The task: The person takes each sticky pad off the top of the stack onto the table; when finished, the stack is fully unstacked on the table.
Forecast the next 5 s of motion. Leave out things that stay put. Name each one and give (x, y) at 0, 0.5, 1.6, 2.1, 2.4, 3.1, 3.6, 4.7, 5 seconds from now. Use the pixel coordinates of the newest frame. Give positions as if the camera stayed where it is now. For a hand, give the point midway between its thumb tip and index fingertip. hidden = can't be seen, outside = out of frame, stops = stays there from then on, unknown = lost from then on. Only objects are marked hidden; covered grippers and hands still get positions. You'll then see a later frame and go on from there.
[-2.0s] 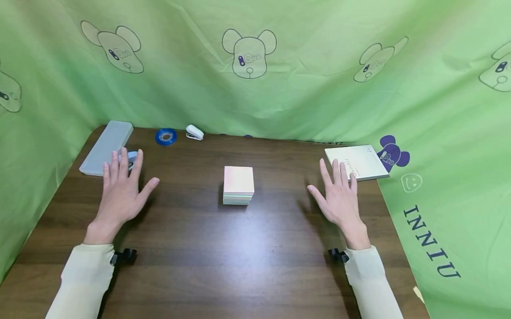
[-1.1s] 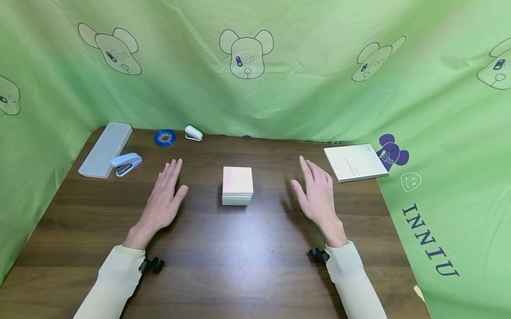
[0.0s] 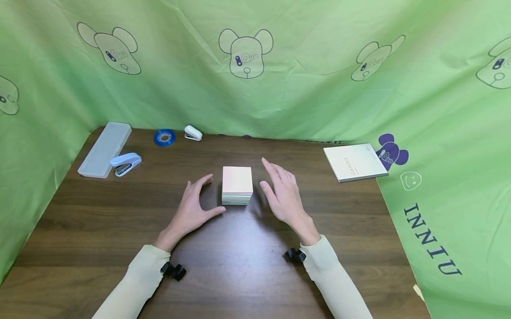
pink sticky pad: (237, 179) (237, 179) (238, 180) (239, 180) (242, 180) (242, 181) (246, 181) (259, 175) (264, 170)
right hand: (265, 170) (254, 171) (247, 180) (248, 183) (250, 183) (251, 183) (254, 185) (267, 179) (272, 174)

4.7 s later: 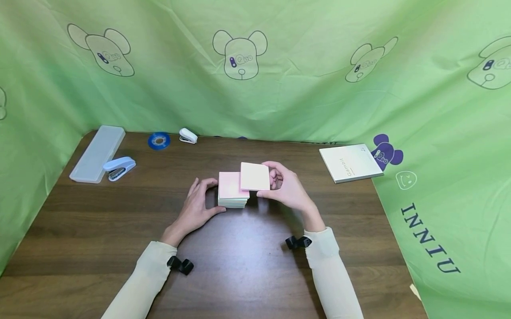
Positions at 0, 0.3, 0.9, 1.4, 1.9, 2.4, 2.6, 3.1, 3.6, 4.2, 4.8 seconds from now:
pink sticky pad: (255, 176) (260, 172) (264, 165) (264, 164) (263, 164) (261, 163) (260, 163) (261, 161) (259, 157) stops
right hand: (263, 180) (268, 176) (272, 168) (272, 168) (271, 167) (269, 164) (270, 163) (268, 166) (266, 160) (265, 156) (266, 156)

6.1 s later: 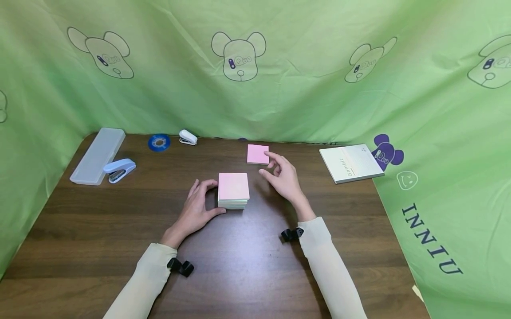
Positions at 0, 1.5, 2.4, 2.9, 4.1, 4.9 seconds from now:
pink sticky pad: (233, 186) (233, 186) (237, 187) (237, 187) (248, 179) (268, 169)
right hand: (266, 162) (244, 189) (245, 189) (244, 189) (255, 182) (274, 171)

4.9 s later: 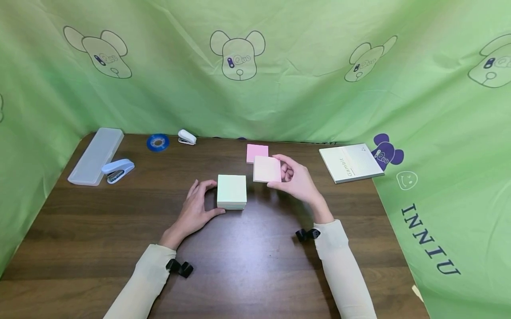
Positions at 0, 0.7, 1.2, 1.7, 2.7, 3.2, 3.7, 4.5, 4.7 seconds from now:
pink sticky pad: (267, 169) (279, 167) (283, 167) (283, 166) (282, 159) stops
right hand: (274, 171) (286, 168) (290, 169) (290, 167) (288, 162) stops

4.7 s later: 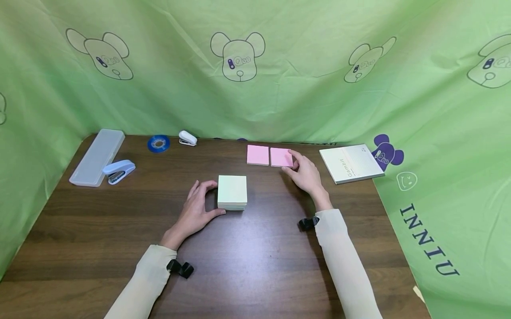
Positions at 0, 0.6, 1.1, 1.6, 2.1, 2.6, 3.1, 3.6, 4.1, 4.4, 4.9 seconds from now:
right hand: (288, 159) (283, 159) (277, 163) (269, 169) (259, 175) (250, 184) (246, 190) (247, 191) (245, 189) stops

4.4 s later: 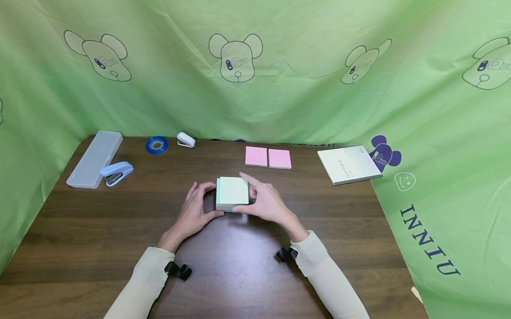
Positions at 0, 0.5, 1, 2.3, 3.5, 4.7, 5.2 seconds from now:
pale green sticky pad: (234, 191) (236, 191) (238, 191) (253, 183) (277, 172) (297, 169) (304, 169)
right hand: (240, 192) (241, 193) (242, 193) (257, 187) (281, 175) (302, 173) (308, 172)

